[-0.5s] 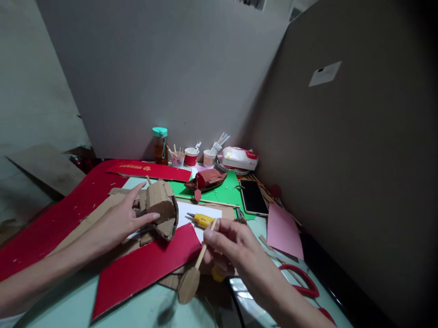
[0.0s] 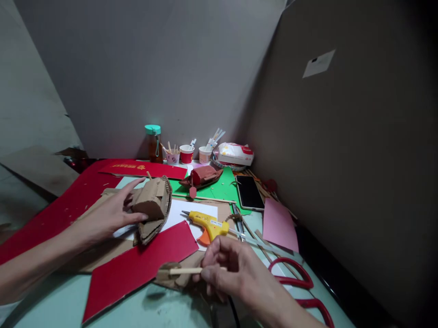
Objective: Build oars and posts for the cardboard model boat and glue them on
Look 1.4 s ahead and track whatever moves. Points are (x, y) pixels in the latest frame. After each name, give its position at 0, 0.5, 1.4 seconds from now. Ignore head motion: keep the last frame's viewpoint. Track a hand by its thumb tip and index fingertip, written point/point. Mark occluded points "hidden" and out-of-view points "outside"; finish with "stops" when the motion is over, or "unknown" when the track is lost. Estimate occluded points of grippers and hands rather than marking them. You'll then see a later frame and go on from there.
wooden oar with round cardboard blade: (181, 272) (164, 310) (177, 307)
short wooden stick post: hidden (156, 174) (178, 170)
right hand: (194, 275)/(207, 267) (186, 302)/(184, 308) (185, 188)/(189, 176)

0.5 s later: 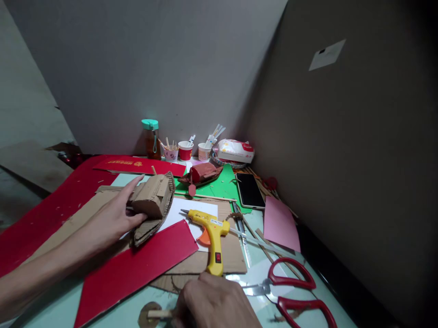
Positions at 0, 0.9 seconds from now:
wooden oar with round cardboard blade: (162, 314) (175, 314)
short wooden stick post: (154, 170) (176, 167)
left hand: (150, 205)/(142, 174) (138, 217)/(130, 173)
right hand: (185, 305)/(183, 311) (185, 186)/(189, 173)

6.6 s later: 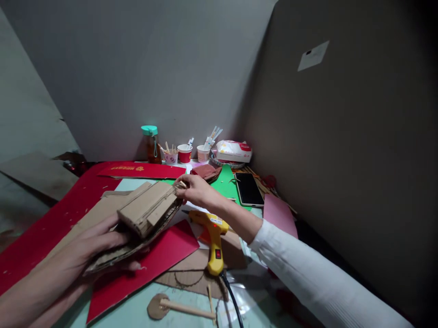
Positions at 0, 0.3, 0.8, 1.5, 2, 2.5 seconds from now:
brown cardboard model boat: (145, 217) (151, 225) (149, 223) (145, 220) (147, 217) (152, 205)
short wooden stick post: (181, 184) (177, 183) (174, 186) (195, 168) (159, 233) (170, 234)
left hand: (142, 230)/(139, 203) (148, 237)/(148, 218) unknown
right hand: (168, 192)/(172, 191) (164, 188)/(167, 189) (171, 198)/(164, 190) (192, 172)/(187, 177) (153, 232)/(153, 241) (168, 222)/(175, 230)

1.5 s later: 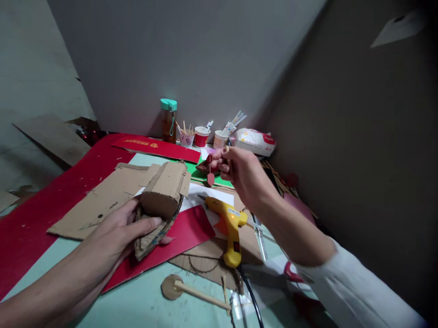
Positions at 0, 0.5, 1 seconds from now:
brown cardboard model boat: (163, 199) (165, 196) (170, 184)
short wooden stick post: (224, 151) (186, 217) (198, 220)
left hand: (167, 214)/(163, 198) (165, 220)/(160, 193) (171, 194)/(169, 179)
right hand: (220, 155)/(214, 160) (179, 215)/(179, 224) (197, 206)/(201, 216)

